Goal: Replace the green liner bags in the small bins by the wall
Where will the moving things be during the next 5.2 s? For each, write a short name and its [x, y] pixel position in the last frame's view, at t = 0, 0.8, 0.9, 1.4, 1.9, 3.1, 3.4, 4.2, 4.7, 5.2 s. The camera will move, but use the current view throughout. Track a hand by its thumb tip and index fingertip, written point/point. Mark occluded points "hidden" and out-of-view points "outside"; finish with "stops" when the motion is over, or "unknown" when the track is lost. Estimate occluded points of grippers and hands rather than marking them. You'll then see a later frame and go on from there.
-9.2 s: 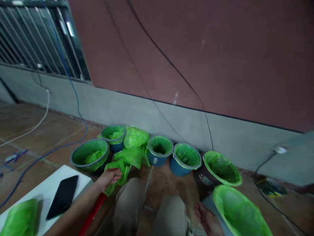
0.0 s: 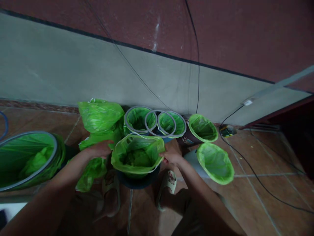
left hand: [113, 153]/[116, 150] [125, 169]/[129, 169] [123, 169]/[127, 171] [123, 167]/[125, 171] [123, 137]/[126, 135] [133, 136]/[132, 141] [130, 142]/[129, 145] [121, 141]/[123, 141] [127, 139]/[125, 143] [135, 139]/[127, 144]
right hand: [158, 155]/[159, 155] [159, 156]/[158, 154] [160, 155]/[159, 154] [160, 153]/[155, 148] [155, 167]/[149, 164] [150, 164]/[148, 166] stops

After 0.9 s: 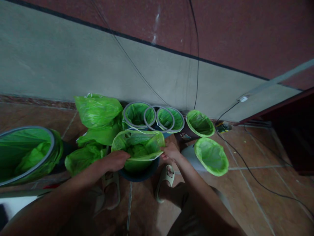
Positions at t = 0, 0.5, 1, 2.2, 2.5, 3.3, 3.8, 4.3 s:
left hand: [124, 162]/[127, 165] [124, 161]/[125, 165] [123, 132]/[125, 129] [132, 131]/[132, 135] [130, 137]/[129, 139] [120, 135]/[122, 136] [127, 134]/[124, 138] [135, 134]/[127, 138]
right hand: [160, 149]/[159, 148] [160, 146]/[155, 141] [155, 160]/[149, 158] [150, 157]/[148, 159] stops

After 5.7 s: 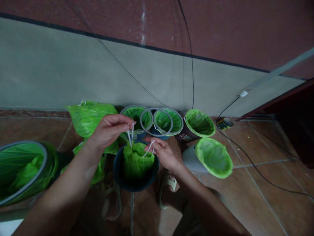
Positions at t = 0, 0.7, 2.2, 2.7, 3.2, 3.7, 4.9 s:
left hand: [131, 126]/[132, 124] [149, 150]/[146, 155] [146, 151]/[145, 153] [147, 149]/[149, 150] [149, 148]/[150, 149] [143, 145]/[143, 148] [150, 151]/[147, 154]
right hand: [150, 141]/[145, 142] [152, 139]/[151, 143] [150, 155]/[148, 156] [146, 153]/[145, 151] [149, 148]/[150, 149] [153, 147]/[153, 149] [158, 133]/[150, 140]

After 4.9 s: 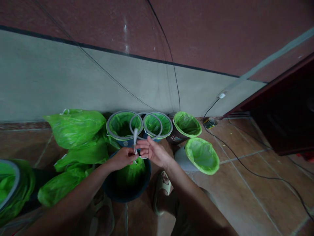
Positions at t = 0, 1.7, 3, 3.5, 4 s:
green drawstring liner bag: [132, 171] [130, 172] [127, 174] [124, 175] [130, 174]
left hand: [140, 157]/[137, 160] [136, 155]/[134, 154] [125, 173]/[128, 164] [132, 158]/[129, 163] [136, 170]/[139, 153]
right hand: [146, 138]/[139, 145] [134, 159]/[136, 157] [135, 175]/[131, 157] [130, 173]/[131, 154] [139, 146]/[135, 154]

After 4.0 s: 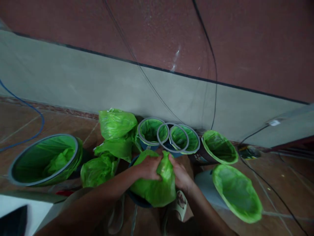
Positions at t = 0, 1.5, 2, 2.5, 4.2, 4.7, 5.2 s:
green drawstring liner bag: [155, 179] [114, 116] [113, 116] [112, 116] [116, 121] stops
crumpled green liner bag: [98, 170] [98, 170] [98, 170] [98, 170] [87, 180] [92, 177] [118, 162]
left hand: [162, 178]/[166, 161] [129, 121]/[133, 121] [131, 119]/[137, 119] [127, 119]/[134, 119] unknown
right hand: [169, 155]/[163, 161] [121, 124]/[125, 113] unknown

